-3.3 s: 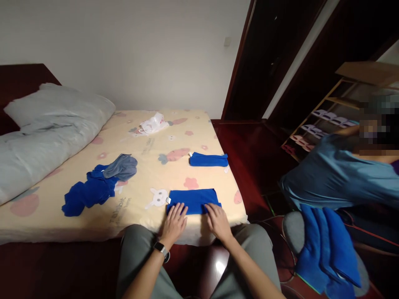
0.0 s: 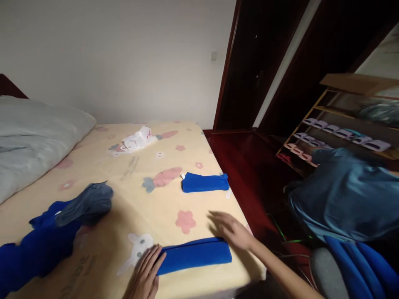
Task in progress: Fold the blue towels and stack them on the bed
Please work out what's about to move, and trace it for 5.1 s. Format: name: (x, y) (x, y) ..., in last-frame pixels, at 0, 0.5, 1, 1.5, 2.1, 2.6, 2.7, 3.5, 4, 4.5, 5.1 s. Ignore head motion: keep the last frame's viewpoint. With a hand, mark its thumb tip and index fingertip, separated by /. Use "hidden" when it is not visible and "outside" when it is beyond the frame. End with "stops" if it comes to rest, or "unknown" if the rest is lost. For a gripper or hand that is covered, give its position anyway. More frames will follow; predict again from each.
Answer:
blue towel: (193, 255) (193, 255) (193, 255) (193, 255) (193, 255) (193, 255) (192, 253) (198, 233) (208, 191) (208, 194) (208, 194)
left hand: (157, 272)/(167, 251) (147, 263)/(151, 244) (150, 247)/(154, 237) (190, 188)/(192, 185) (186, 192)/(189, 188) (168, 232)/(171, 224) (162, 258)/(165, 244) (166, 246)/(172, 232) (184, 198)/(190, 195) (180, 216)/(180, 203) (68, 251)/(68, 246)
right hand: (223, 234)/(212, 222) (192, 174)/(195, 175) (199, 193)/(197, 193) (215, 176)/(211, 174) (230, 188)/(227, 187) (232, 222)/(229, 221) (231, 239)/(229, 233) (229, 225)/(227, 222) (230, 186)/(229, 184) (236, 197)/(237, 193) (253, 258)/(252, 255)

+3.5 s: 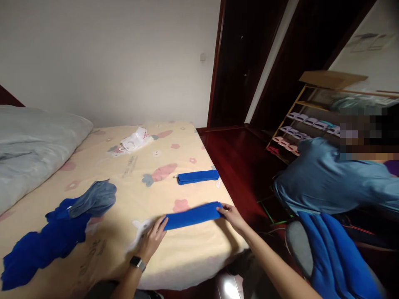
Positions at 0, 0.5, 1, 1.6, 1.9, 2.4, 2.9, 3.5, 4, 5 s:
blue towel: (192, 216) (200, 182) stops
gray-blue towel: (97, 198) (97, 198) (97, 198) (97, 198) (100, 198) (105, 197) (160, 250) (170, 270) (167, 267) (174, 281)
crumpled blue towel: (65, 213) (65, 213) (65, 213) (65, 213) (65, 213) (74, 207) (100, 238) (105, 227) (90, 209) (90, 209)
left hand: (164, 229)/(170, 217) (179, 189)/(185, 186) (176, 205)/(176, 194) (79, 239)/(78, 236) (91, 209)/(87, 204) (112, 212)/(113, 207) (171, 294)/(179, 276) (99, 251)/(99, 241) (101, 241)/(100, 232) (48, 295)/(47, 276)
right hand: (217, 207)/(216, 205) (219, 176)/(219, 175) (224, 185)/(226, 182) (237, 231)/(237, 230) (234, 230)/(235, 229) (227, 231)/(227, 229) (196, 289)/(186, 282) (218, 284)/(215, 276) (204, 279)/(201, 273) (290, 287)/(284, 275)

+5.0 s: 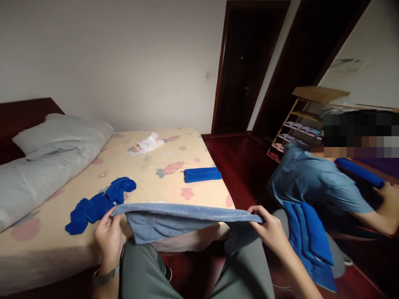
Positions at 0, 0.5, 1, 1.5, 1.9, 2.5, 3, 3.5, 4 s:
gray-blue towel: (184, 221) (183, 234) (187, 228) (184, 212) (184, 209) stops
right hand: (250, 218)/(249, 214) (267, 223)/(275, 226) (260, 203)/(265, 209) (217, 181)/(217, 181) (216, 187)/(217, 182) (239, 213)/(240, 212) (243, 216)/(238, 213) (238, 213)/(235, 211) (239, 214)/(235, 209)

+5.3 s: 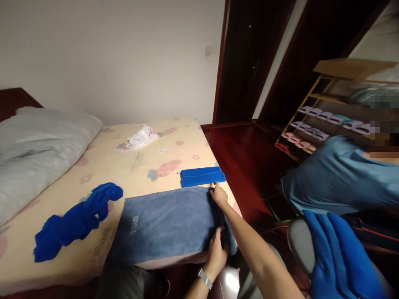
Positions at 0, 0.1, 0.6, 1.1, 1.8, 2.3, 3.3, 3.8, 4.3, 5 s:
gray-blue towel: (170, 225) (169, 225) (156, 230) (149, 237) (138, 238) (185, 278) (185, 222) (184, 232) (186, 231) (186, 228)
left hand: (225, 245)/(224, 227) (220, 243)/(219, 228) (131, 254)/(134, 251) (111, 264)/(112, 267) (72, 274)/(76, 268) unknown
right hand: (211, 189)/(214, 184) (209, 187)/(209, 183) (145, 195)/(144, 194) (128, 205)/(126, 205) (184, 201)/(187, 196) (248, 240)/(253, 238) (215, 243)/(219, 247) (221, 255)/(222, 254) (226, 259)/(222, 257) (222, 257)/(221, 250)

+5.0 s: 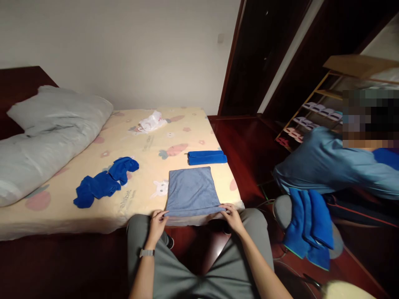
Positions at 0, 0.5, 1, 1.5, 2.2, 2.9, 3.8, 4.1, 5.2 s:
gray-blue towel: (193, 192) (192, 191) (192, 193) (192, 193) (191, 178) (191, 184) stops
left hand: (167, 216)/(169, 211) (169, 209)/(169, 212) (163, 204)/(166, 203) unknown
right hand: (221, 210)/(219, 207) (220, 205)/(218, 208) (222, 201)/(218, 203) (205, 167)/(207, 172) (211, 187)/(213, 186) (220, 208)/(219, 199) (219, 206)/(214, 203) (220, 206)/(214, 203) (219, 197)/(217, 195)

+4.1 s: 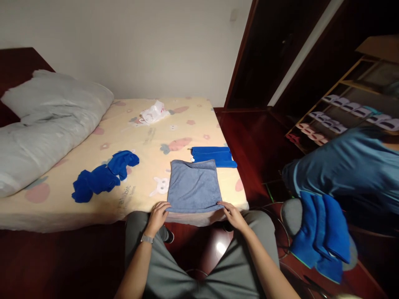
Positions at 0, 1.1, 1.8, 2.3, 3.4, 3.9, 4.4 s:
left hand: (166, 210)/(172, 206) (172, 203)/(171, 198) (170, 204)/(168, 199) (187, 212)/(190, 200) (169, 208)/(173, 201) (166, 215)/(174, 210) (169, 202)/(167, 198)
right hand: (224, 207)/(217, 203) (223, 198)/(221, 194) (223, 199)/(223, 198) (204, 209)/(201, 198) (222, 206)/(216, 197) (226, 212)/(217, 204) (223, 200)/(221, 196)

